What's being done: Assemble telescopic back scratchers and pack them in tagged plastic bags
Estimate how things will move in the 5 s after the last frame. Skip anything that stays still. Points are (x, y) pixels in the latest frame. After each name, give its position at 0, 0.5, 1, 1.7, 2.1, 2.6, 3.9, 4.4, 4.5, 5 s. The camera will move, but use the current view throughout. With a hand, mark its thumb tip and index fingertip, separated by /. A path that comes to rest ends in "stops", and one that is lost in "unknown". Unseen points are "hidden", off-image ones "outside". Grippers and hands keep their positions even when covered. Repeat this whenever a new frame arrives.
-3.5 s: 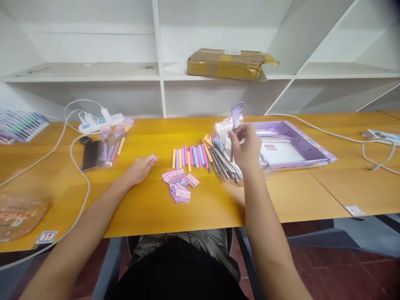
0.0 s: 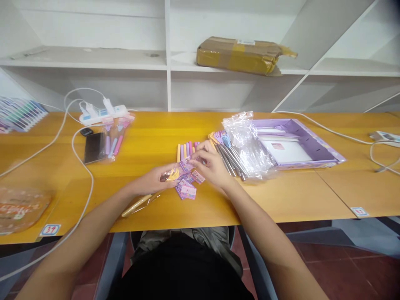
yellow-claw metal back scratcher: (157, 188) (159, 182) (182, 173) (190, 161) (198, 190) (300, 165) (223, 154) hidden hidden hidden
pink-claw metal back scratcher: (122, 133) (122, 133) (122, 133) (122, 133) (122, 133) (122, 133) (122, 133) (131, 139) (133, 140) (142, 146)
yellow handle grip: (134, 207) (141, 202) hidden hidden hidden (156, 151) (191, 152) (191, 157) stops
pink handle grip: (118, 145) (118, 145) (118, 145) (118, 145) (118, 145) (118, 145) (118, 145) (131, 153) (134, 155) (146, 162)
clear plastic bag: (151, 194) (154, 188) (209, 149) (235, 135) hidden hidden hidden hidden hidden hidden
clear plastic bag: (120, 139) (120, 139) (120, 139) (120, 139) (120, 139) (120, 139) (120, 139) (131, 145) (133, 146) (143, 152)
pink paper tag: (127, 119) (127, 119) (127, 119) (127, 119) (127, 119) (127, 119) (127, 119) (127, 119) (127, 119) (138, 131)
left hand: (180, 184)/(188, 168) (176, 180)/(177, 177) (181, 183)/(181, 186) (177, 173)/(179, 176) (178, 183)/(174, 185) (156, 155)/(155, 155) (166, 157)/(167, 155) (132, 146)/(125, 139) (131, 147)/(123, 138) (143, 145)/(132, 138)
right hand: (191, 159)/(192, 160) (184, 166)/(183, 164) (229, 137)/(219, 143) (211, 157)/(218, 153) (177, 180)/(186, 196) (273, 166)/(298, 183) (190, 157)/(196, 162) (198, 151)/(206, 155) (200, 149)/(207, 154) (205, 150)/(207, 156)

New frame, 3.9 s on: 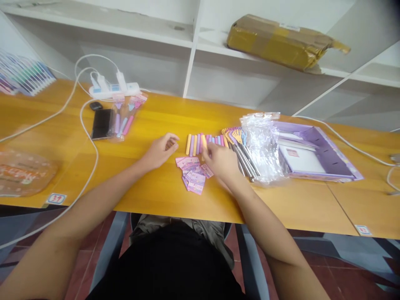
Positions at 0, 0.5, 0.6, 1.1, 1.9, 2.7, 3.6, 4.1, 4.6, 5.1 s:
pink-claw metal back scratcher: (134, 113) (142, 121) (144, 122) (152, 129) (168, 166) (172, 159) (173, 158) (192, 154) (188, 150) (202, 162)
pink handle grip: (128, 126) (140, 136) (143, 138) (155, 147) hidden hidden hidden (171, 161) hidden hidden
clear plastic bag: (131, 119) (142, 127) (144, 129) (153, 136) (142, 171) (153, 167) (163, 166) (235, 131) (352, 65) (265, 145)
pink paper tag: (141, 98) (141, 98) (141, 98) (149, 113) (180, 155) (187, 158) hidden hidden hidden hidden
left hand: (177, 145)/(178, 142) (141, 128)/(135, 119) (140, 129)/(133, 118) (153, 128)/(142, 119) (184, 160)/(178, 163) (184, 164)/(185, 160) (186, 164)/(184, 155) (181, 169)/(176, 170) (183, 158)/(181, 164) (184, 165)/(186, 158)
right hand: (202, 149)/(207, 155) (210, 144)/(217, 149) (213, 142)/(219, 148) (218, 143)/(218, 150) (184, 170)/(180, 168) (196, 157)/(197, 159) (190, 165)/(189, 161) (241, 131)/(231, 131) (327, 105)/(323, 102) (210, 168)/(219, 165)

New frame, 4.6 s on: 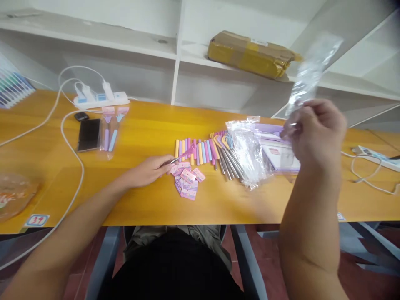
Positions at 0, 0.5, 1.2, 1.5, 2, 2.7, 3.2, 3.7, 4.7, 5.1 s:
pink-claw metal back scratcher: (179, 157) (193, 168) (197, 182) (199, 189) (213, 217) (247, 148) (228, 155) hidden hidden hidden
blue-claw metal back scratcher: (118, 126) (118, 126) (118, 126) (118, 126) (118, 126) (118, 126) (118, 126) (118, 126) (138, 144) (144, 149)
pink handle grip: hidden hidden hidden hidden hidden (154, 150) (154, 153) (172, 150) stops
blue handle grip: (113, 140) (113, 140) (113, 140) (113, 140) (113, 140) (113, 140) (113, 140) (113, 140) (121, 162) (124, 171)
clear plastic bag: (309, 79) (248, 148) hidden hidden hidden hidden hidden hidden hidden hidden
clear plastic bag: (116, 133) (116, 133) (116, 133) (116, 133) (116, 133) (116, 133) (116, 133) (116, 133) (136, 146) (136, 157)
pink paper tag: (123, 110) (123, 110) (123, 110) (123, 110) (123, 110) (123, 110) (123, 110) (123, 110) (154, 130) (158, 134)
left hand: (175, 166)/(174, 171) (176, 172)/(178, 165) (179, 178)/(177, 179) (175, 177)/(172, 182) (179, 170)/(170, 179) (156, 151)/(150, 154) (156, 141)/(156, 149) (166, 149)/(167, 142) (140, 144)/(135, 137) (152, 149)/(148, 141)
right hand: (296, 111)/(292, 109) (201, 173)/(209, 170) (184, 169)/(190, 186) (180, 177)/(186, 192) (202, 202)/(212, 218) (244, 149)/(252, 154) (223, 143)/(224, 145) (206, 152)/(210, 160) (206, 158)/(214, 167) (205, 158)/(210, 165)

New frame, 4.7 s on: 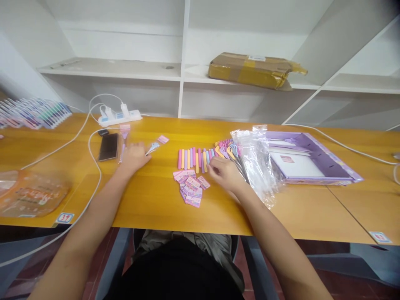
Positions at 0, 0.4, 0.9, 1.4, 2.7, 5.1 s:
blue-claw metal back scratcher: (148, 153) (152, 157) (170, 191) (166, 184) (191, 178) hidden
blue handle grip: (132, 169) (135, 177) (145, 207) (142, 199) (175, 184) (165, 160)
clear plastic bag: (146, 155) (145, 165) (157, 200) (153, 196) (292, 113) (255, 162)
pink paper tag: (162, 140) (165, 144) (193, 169) (201, 164) hidden hidden
left hand: (149, 154)/(145, 147) (159, 157)/(157, 151) (183, 192)/(190, 170) (179, 187)/(188, 173) (184, 191)/(188, 191) (168, 161)/(163, 164)
right hand: (208, 165)/(216, 173) (207, 165)/(212, 171) (200, 167)/(201, 163) (206, 159)/(205, 162) (290, 125)/(297, 113) unknown

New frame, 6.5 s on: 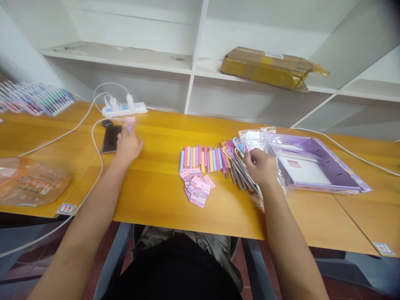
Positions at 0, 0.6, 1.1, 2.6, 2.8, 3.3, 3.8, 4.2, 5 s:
purple-claw metal back scratcher: (129, 130) (150, 152) (164, 168) (198, 170) (205, 160) (213, 168) (198, 173) stops
clear plastic bag: (129, 135) (146, 158) (156, 175) (218, 156) (265, 126) (289, 144) (333, 161) (271, 164) (267, 169)
pink paper tag: (130, 121) (160, 137) (185, 151) hidden hidden hidden hidden hidden hidden
left hand: (144, 140)/(139, 129) (156, 152)/(151, 145) (178, 163)/(180, 153) (189, 183)/(191, 180) (189, 177)/(184, 181) (191, 184)/(185, 187) (192, 184)/(187, 190) (191, 182)/(188, 188) (191, 182)/(183, 187)
right hand: (247, 153)/(254, 163) (241, 155)/(247, 165) (220, 159)/(227, 163) (245, 142)/(235, 144) (238, 146)/(229, 144) (261, 147)/(241, 140) (369, 97)/(358, 113) (264, 139)/(277, 133) (253, 151)/(251, 144)

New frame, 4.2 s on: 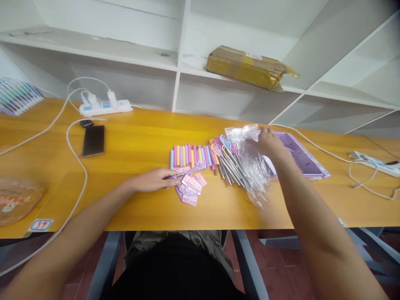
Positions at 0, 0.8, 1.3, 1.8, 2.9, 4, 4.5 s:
purple-claw metal back scratcher: (186, 172) (185, 175) (188, 167) (193, 187) (200, 193) (191, 193) (196, 202)
left hand: (182, 182)/(178, 188) (181, 183)/(173, 188) (180, 176)/(179, 182) (178, 183)/(174, 185) (175, 171)/(172, 178) (171, 165)/(164, 177) (176, 167)/(168, 178)
right hand: (246, 135)/(257, 130) (237, 147)/(235, 141) (246, 142)/(244, 135) (177, 179)/(182, 195) (188, 180)/(196, 197) (175, 173)/(181, 193) (182, 181)/(187, 200)

